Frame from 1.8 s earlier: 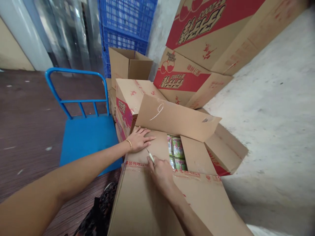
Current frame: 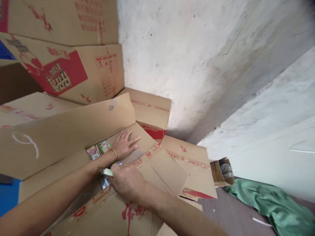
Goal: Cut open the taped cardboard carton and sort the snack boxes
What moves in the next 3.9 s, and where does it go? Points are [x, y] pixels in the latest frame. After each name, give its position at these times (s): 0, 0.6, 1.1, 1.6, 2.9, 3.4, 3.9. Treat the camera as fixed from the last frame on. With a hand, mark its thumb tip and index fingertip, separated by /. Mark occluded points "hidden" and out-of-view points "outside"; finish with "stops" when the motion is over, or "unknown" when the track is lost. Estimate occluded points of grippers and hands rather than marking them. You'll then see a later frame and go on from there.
cardboard carton of snack boxes marked 9: [98, 169] [97, 200] outside outside hidden [91, 195] [80, 214]
small pale utility knife: [107, 172] [121, 193] outside outside hidden [195, 168] outside
right hand: [108, 178]/[113, 175] [125, 198]/[129, 196] outside outside unknown

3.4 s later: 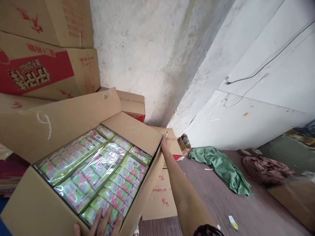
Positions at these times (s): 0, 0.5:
cardboard carton of snack boxes marked 9: [94, 174] [92, 181]
small pale utility knife: [166, 135] [181, 165]
right hand: [165, 134]/[163, 135] [178, 164]/[174, 162]

